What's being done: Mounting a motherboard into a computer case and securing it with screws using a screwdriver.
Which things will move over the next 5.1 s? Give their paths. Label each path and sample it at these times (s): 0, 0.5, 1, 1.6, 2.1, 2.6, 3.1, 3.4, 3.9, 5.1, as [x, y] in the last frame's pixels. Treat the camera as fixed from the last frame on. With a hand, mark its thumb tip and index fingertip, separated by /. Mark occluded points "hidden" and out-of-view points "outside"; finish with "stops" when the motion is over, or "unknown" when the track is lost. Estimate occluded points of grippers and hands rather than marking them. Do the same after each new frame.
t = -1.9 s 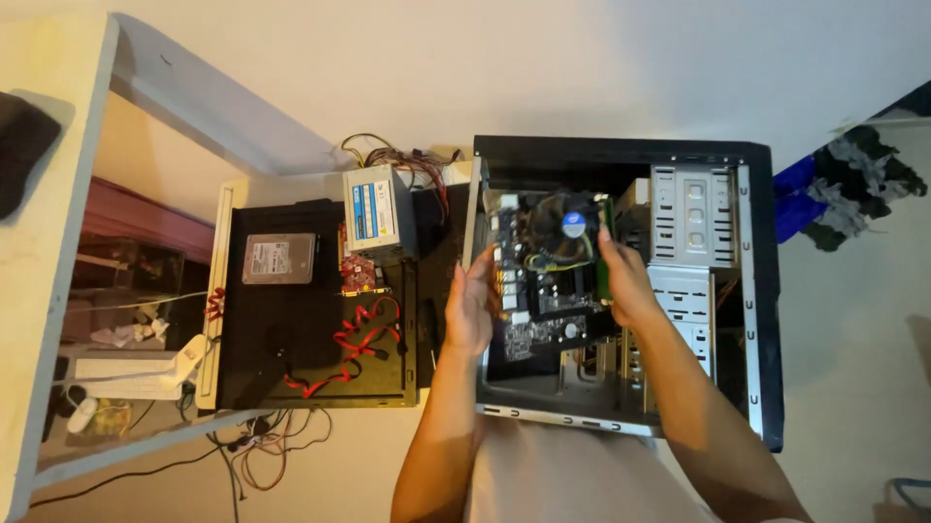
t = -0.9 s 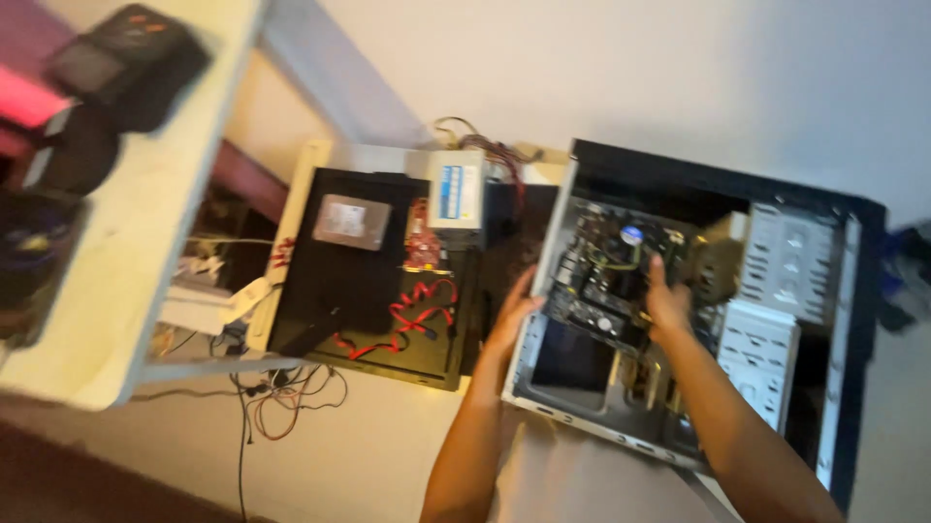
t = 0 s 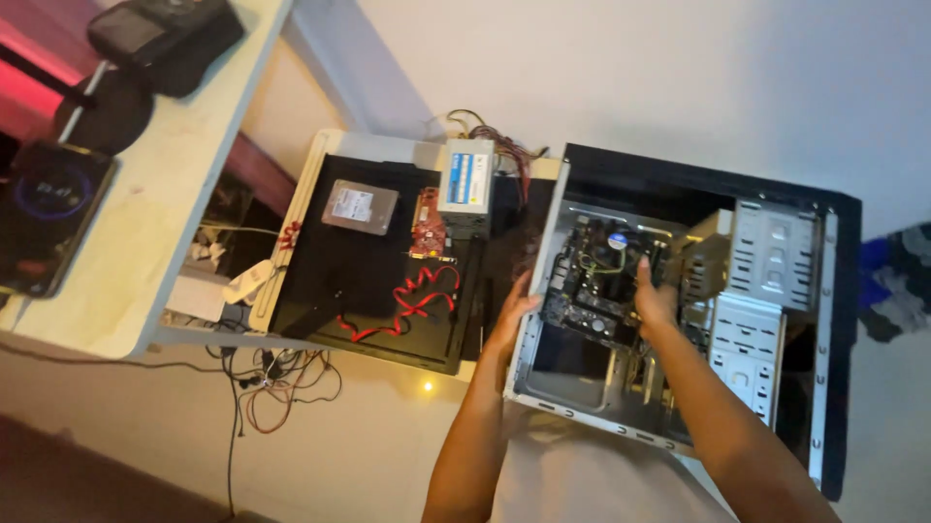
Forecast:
black motherboard with CPU fan: [602, 278] [607, 280] [609, 277] [617, 273] [631, 268] [635, 274] [630, 275] [629, 280] [630, 276] [639, 290]
left hand: [537, 296]/[531, 271] [528, 296]/[526, 269] [530, 294]/[528, 272] [533, 290]/[521, 268] [583, 267]/[550, 241] [613, 283]/[567, 267] [603, 284]/[592, 271] [609, 277]/[597, 274] [607, 276]/[594, 270] [617, 293]/[601, 294]
right hand: [642, 253]/[655, 281] [648, 259]/[654, 282] [653, 259]/[646, 286] [675, 249]/[664, 269] [673, 243]/[664, 261] [682, 246]/[675, 246] [664, 240]/[666, 247] [670, 248]/[687, 262] [663, 261]/[659, 254] [662, 274]/[665, 265]

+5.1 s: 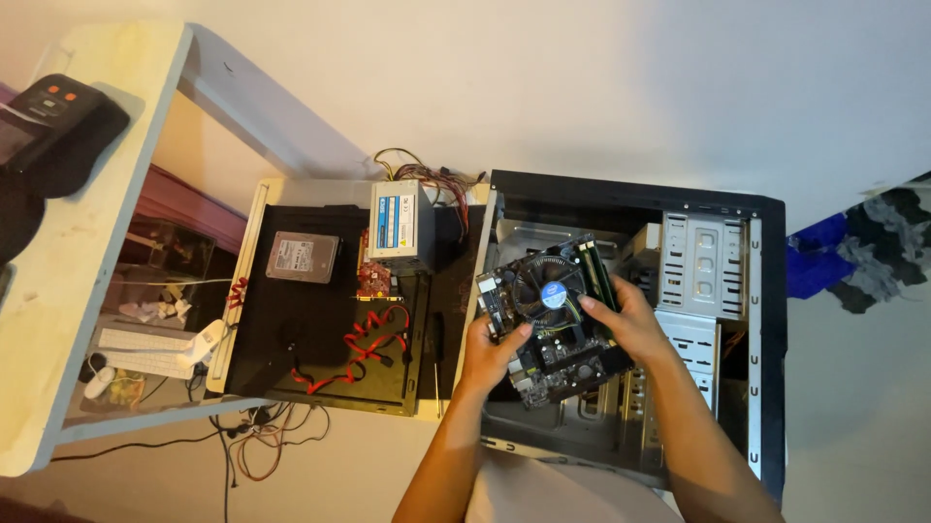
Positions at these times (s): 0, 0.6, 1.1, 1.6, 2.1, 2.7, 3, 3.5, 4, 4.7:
black motherboard with CPU fan: [554, 321] [557, 323] [559, 318] [555, 315] [556, 302] [564, 294] stops
left hand: [534, 326]/[522, 327] [521, 320]/[518, 327] [521, 322]/[522, 333] [514, 314]/[511, 298] [517, 305]/[492, 280] [555, 328]/[553, 291] [557, 329]/[556, 294] [555, 329]/[555, 293] [548, 326]/[549, 293] [547, 322]/[548, 297]
right hand: [573, 304]/[577, 293] [582, 297]/[583, 284] [584, 296]/[586, 283] [574, 287]/[582, 286] [578, 278]/[589, 285] [606, 277]/[615, 281] [603, 280]/[611, 282] [604, 276]/[610, 283] [605, 277]/[611, 282] [591, 279]/[623, 276]

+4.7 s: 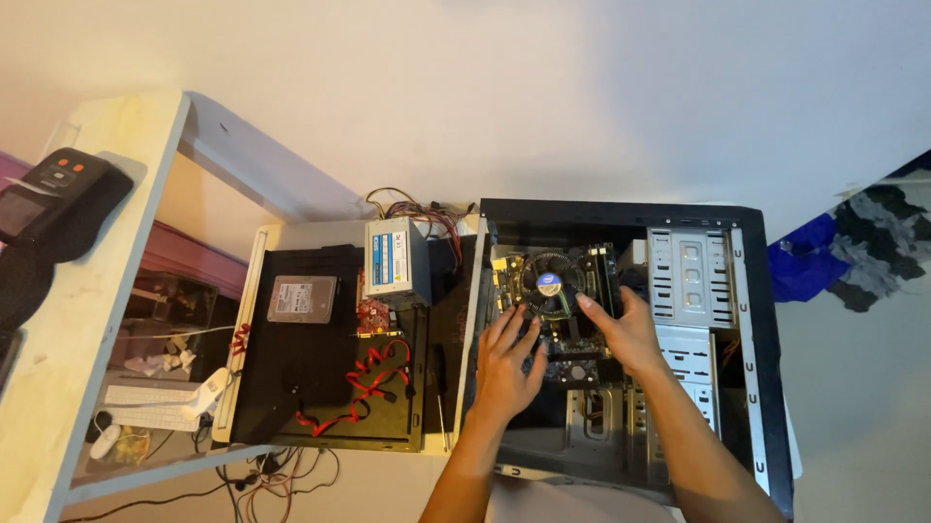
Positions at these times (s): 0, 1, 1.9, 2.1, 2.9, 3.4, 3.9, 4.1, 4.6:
black motherboard with CPU fan: [556, 315] [547, 353] [549, 315] [546, 316] [535, 329] stops
left hand: [541, 344]/[540, 319] [519, 346]/[497, 323] [469, 342]/[466, 316] [470, 343]/[472, 317] stops
right hand: [581, 299]/[614, 293] [577, 349]/[581, 323] [573, 287]/[592, 301] [573, 294]/[576, 312] [565, 303]/[571, 325] [565, 306]/[569, 326] [552, 305]/[577, 313] [553, 307]/[571, 315] [556, 311]/[574, 324]

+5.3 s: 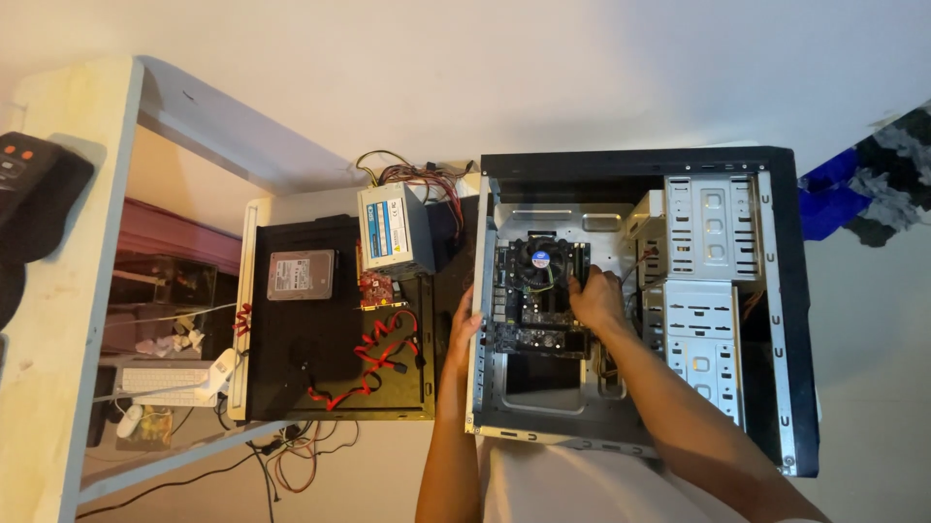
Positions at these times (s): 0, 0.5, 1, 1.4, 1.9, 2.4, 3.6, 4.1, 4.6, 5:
right hand: [568, 290]/[581, 292] [580, 278]/[595, 269] [587, 275]/[598, 259] [572, 280]/[593, 266] [577, 281]/[596, 270] [569, 285]/[587, 269] [568, 301]/[586, 311] [572, 302]/[586, 318] [569, 309]/[585, 321] [569, 304]/[587, 310]

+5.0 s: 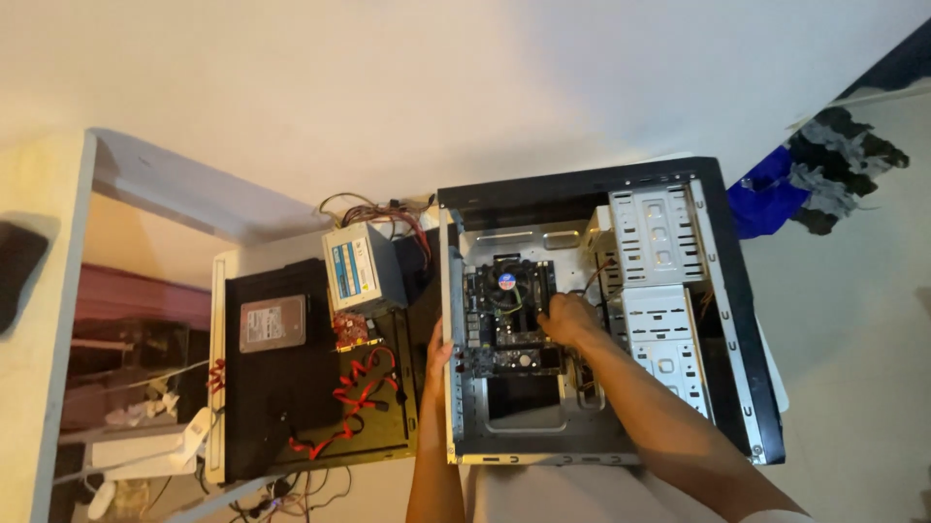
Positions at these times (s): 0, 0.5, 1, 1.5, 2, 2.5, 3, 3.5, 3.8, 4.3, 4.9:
black motherboard with CPU fan: [511, 317] [512, 316] [509, 315] [509, 313] [509, 316] [470, 331] [477, 326] [523, 314] [527, 311] [523, 311] [527, 321]
open black computer case: [599, 315] [599, 315] [599, 315] [599, 315] [599, 315] [531, 318] [541, 309] [606, 295] [610, 293] [609, 296] [619, 304]
left hand: [451, 338]/[443, 311] [445, 340]/[444, 311] [449, 338]/[446, 311] [445, 339]/[444, 311] [451, 343]/[445, 311] [455, 348]/[437, 323] [461, 354]/[444, 330] [475, 344]/[463, 322] [476, 344]/[467, 312] [472, 342]/[464, 315] [471, 351]/[461, 335]
right hand: [538, 317]/[557, 321] [536, 315]/[558, 325] [536, 314]/[558, 329] [535, 319]/[556, 330] [532, 317]/[555, 326] [500, 328]/[510, 328] [504, 318]/[516, 319] [548, 310]/[566, 315] [551, 317]/[574, 321] [545, 316]/[569, 320] [552, 323]/[572, 325]

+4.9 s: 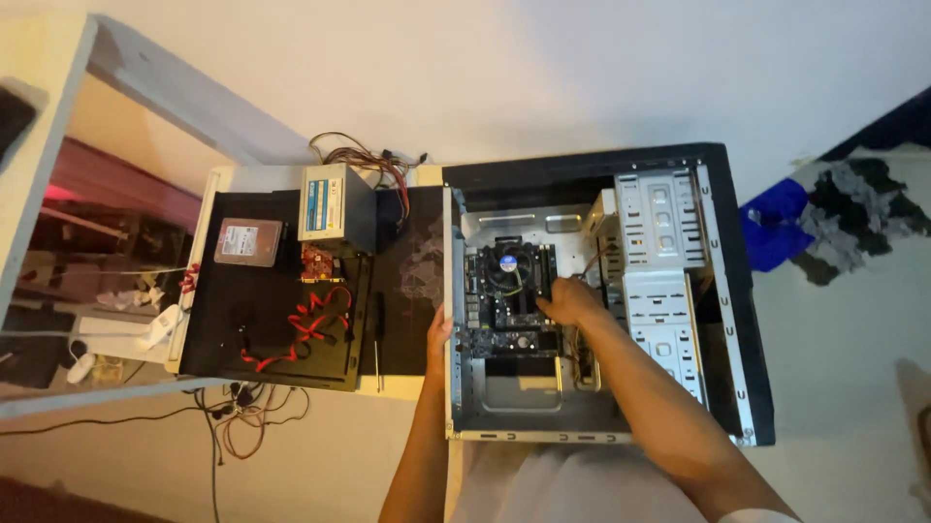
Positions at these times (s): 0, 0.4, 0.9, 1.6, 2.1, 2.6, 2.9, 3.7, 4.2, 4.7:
left hand: [451, 317]/[447, 299] [447, 318]/[446, 294] [451, 318]/[447, 295] [452, 318]/[447, 293] [453, 320]/[450, 292] [452, 320]/[449, 292] [451, 320]/[451, 293] [452, 321]/[451, 294] [453, 322]/[453, 297] [440, 324]/[467, 319]

